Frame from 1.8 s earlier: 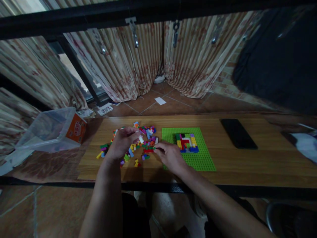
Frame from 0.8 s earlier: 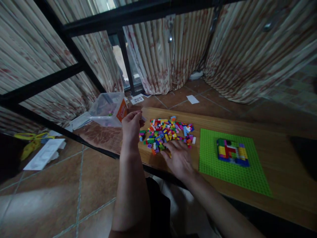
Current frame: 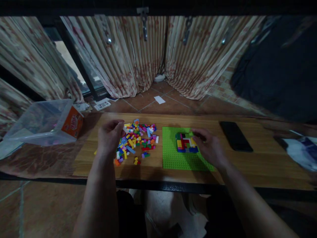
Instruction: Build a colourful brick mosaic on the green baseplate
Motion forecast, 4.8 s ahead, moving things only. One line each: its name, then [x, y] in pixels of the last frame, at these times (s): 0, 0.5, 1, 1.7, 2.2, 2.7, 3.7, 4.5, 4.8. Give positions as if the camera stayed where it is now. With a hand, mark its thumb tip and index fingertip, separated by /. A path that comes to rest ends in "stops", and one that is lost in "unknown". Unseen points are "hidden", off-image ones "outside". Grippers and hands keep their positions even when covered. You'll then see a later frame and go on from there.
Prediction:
lime green brick: [189, 136] [188, 139] [189, 146] [187, 148] stops
left hand: [125, 124]/[126, 124] [168, 136]/[170, 136] [171, 140]/[173, 141] [172, 141]/[174, 143] [172, 143]/[175, 145] [173, 144]/[174, 145] [180, 160]/[187, 149] [178, 152]/[181, 148] [162, 141]/[165, 143]
right hand: [192, 138]/[188, 133] [191, 139]/[187, 137] [193, 147]/[188, 144] [190, 150]/[184, 147] [191, 150]/[185, 148] [194, 146]/[187, 143] [193, 148]/[191, 149] [193, 147]/[191, 149] [195, 138]/[192, 140]

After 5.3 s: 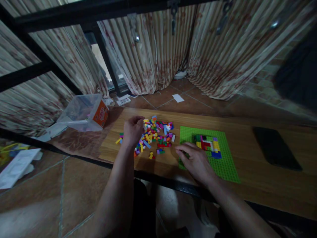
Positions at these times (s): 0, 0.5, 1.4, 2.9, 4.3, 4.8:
small lavender brick: [158, 151] [158, 152] [165, 148] [210, 149] [202, 152] [200, 152]
left hand: [143, 122]/[146, 120] [113, 115]/[116, 113] [138, 148]/[138, 145] [189, 148]/[178, 153] [198, 150]/[196, 158] [192, 129]/[191, 139]
right hand: [178, 151]/[174, 152] [160, 154]/[157, 150] [166, 149]/[163, 150] [213, 151]/[210, 150] [207, 150]/[204, 151] [223, 139]/[220, 140]

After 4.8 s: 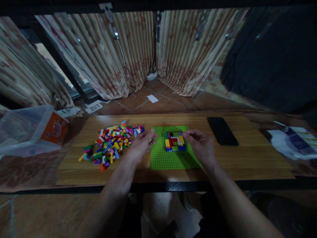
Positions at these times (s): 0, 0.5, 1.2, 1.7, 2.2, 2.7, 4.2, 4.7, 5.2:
long white brick: hidden [161, 146] [180, 135] [172, 138] [172, 138] [172, 142] hidden hidden hidden
left hand: [156, 131]/[159, 140] [154, 127]/[170, 132] [164, 137]/[164, 139] [165, 140]/[166, 143] [166, 140]/[167, 143] [166, 141]/[167, 144] [178, 153]/[176, 139] stops
right hand: [183, 135]/[182, 136] [165, 147]/[159, 143] [181, 138]/[180, 134] [174, 139]/[173, 139] [170, 140]/[171, 140] [172, 138]/[172, 140] [184, 132]/[181, 133] stops

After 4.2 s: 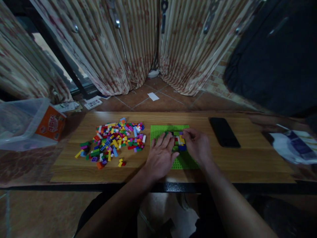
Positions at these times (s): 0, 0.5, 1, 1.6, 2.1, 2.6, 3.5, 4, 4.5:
magenta brick: hidden hidden hidden hidden [142, 136] [163, 136] [181, 135] [164, 140] [146, 148]
left hand: [178, 153]/[176, 139] [178, 152]/[175, 140] [178, 152]/[175, 140] [140, 137]/[144, 131] [143, 136]/[147, 138] [163, 137]/[164, 136] [138, 140]/[139, 143] unknown
right hand: [185, 132]/[181, 133] [188, 132]/[183, 133] [187, 132]/[183, 132] [174, 135]/[171, 135] [172, 134]/[170, 134] [164, 139]/[160, 139] [183, 136]/[180, 136] [167, 141]/[164, 141] [149, 149]/[145, 149]

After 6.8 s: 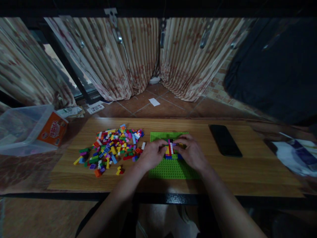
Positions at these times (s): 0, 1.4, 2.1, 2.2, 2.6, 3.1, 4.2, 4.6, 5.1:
left hand: [166, 148]/[169, 146] [173, 152]/[174, 146] [171, 153]/[172, 149] [171, 153]/[173, 150] [142, 150]/[151, 147] [137, 151]/[140, 152] [167, 147]/[169, 142] [175, 154]/[176, 146] [175, 154]/[176, 145]
right hand: [174, 146]/[173, 144] [177, 143]/[176, 139] [175, 143]/[175, 138] [176, 143]/[176, 138] [182, 139]/[181, 136] [181, 138]/[180, 137] [180, 145]/[177, 144] [180, 145]/[175, 145] [180, 145]/[177, 141]

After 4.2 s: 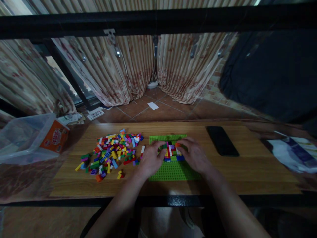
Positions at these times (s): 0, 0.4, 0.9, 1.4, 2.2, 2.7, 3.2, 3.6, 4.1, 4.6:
left hand: [165, 150]/[167, 144] [174, 157]/[174, 148] [173, 156]/[174, 147] [175, 158]/[176, 148] [174, 157]/[176, 147] [135, 137]/[137, 132] [117, 142]/[120, 142] [105, 146]/[109, 142] [105, 161]/[115, 153] [113, 154]/[116, 152]
right hand: [179, 147]/[175, 146] [178, 148]/[174, 147] [178, 147]/[175, 144] [179, 145]/[178, 144] [179, 144]/[178, 143] [183, 139]/[181, 140] [170, 145]/[169, 146] [153, 157]/[151, 159] stops

